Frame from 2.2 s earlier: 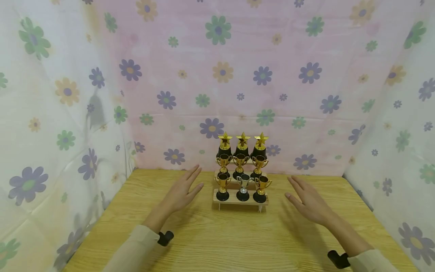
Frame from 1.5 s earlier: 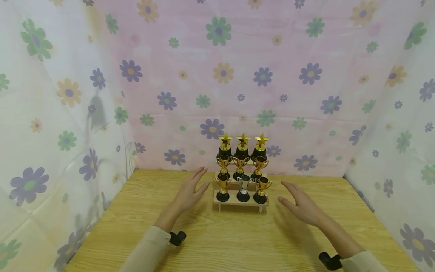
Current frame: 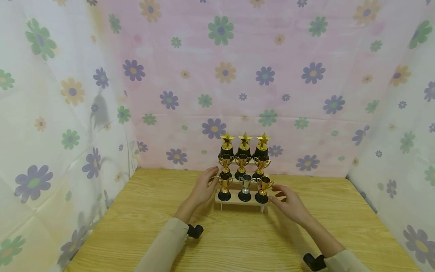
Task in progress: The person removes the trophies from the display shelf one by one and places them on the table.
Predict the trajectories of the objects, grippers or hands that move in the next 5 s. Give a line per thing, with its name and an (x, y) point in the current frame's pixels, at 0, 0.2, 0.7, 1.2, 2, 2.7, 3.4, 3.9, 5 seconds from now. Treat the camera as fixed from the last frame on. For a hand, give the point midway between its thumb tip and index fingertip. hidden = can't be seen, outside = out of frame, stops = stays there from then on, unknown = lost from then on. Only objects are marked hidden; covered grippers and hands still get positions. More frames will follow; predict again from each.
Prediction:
small gold cup trophy: (263, 190) (263, 190) (263, 190) (263, 190) (263, 190) (263, 190) (268, 190) (272, 191) (283, 195)
right hand: (266, 191) (265, 192) (260, 193) (258, 193) (256, 193) (256, 194) (260, 195) (263, 195) (275, 197)

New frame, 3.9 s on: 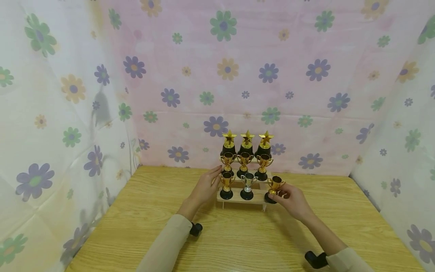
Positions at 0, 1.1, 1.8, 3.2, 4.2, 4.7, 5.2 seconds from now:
small gold cup trophy: (274, 190) (286, 194) (293, 196) (295, 204) stops
right hand: (266, 194) (277, 196) (284, 198) (287, 208) (294, 207) (304, 209) (304, 209)

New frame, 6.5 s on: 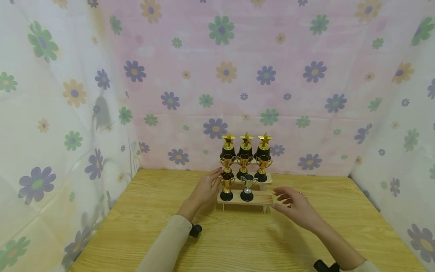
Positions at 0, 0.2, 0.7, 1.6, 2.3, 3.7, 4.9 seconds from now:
right hand: (268, 197) (264, 196) (258, 194) (250, 193) (243, 193) stops

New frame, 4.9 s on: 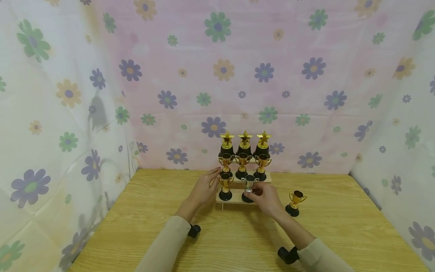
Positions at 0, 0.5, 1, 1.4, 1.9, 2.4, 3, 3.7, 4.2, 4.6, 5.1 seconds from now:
small silver cup trophy: (249, 189) (253, 190) (258, 192) (264, 193) (269, 194) (274, 197) (280, 200) (282, 207) (283, 209) stops
right hand: (242, 193) (247, 195) (252, 196) (257, 197) (262, 199) (267, 201) (272, 204) (274, 212) (275, 213) stops

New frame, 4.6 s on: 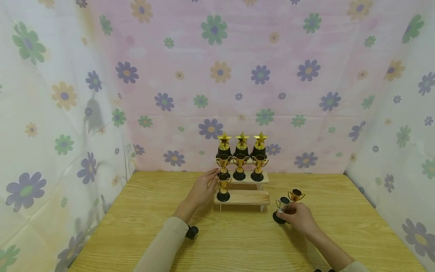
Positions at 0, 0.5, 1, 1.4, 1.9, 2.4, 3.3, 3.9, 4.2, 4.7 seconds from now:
right hand: (274, 214) (275, 214) (282, 217) (288, 221) (279, 224) (260, 214) (241, 200) (235, 197) (232, 196) (225, 194)

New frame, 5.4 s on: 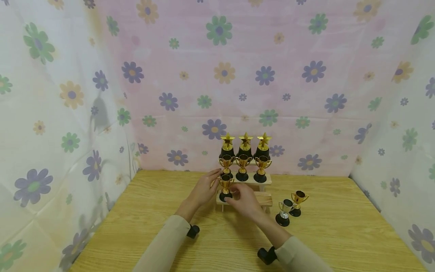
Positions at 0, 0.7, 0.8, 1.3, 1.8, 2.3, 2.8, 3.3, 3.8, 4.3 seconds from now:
small gold cup trophy: (226, 188) (225, 188) (225, 188) (225, 188) (226, 188) (229, 188) (234, 190) (239, 191) (245, 194) (248, 196)
right hand: (222, 194) (218, 191) (218, 191) (218, 191) (219, 192) (222, 193) (227, 194) (232, 196) (238, 199) (241, 200)

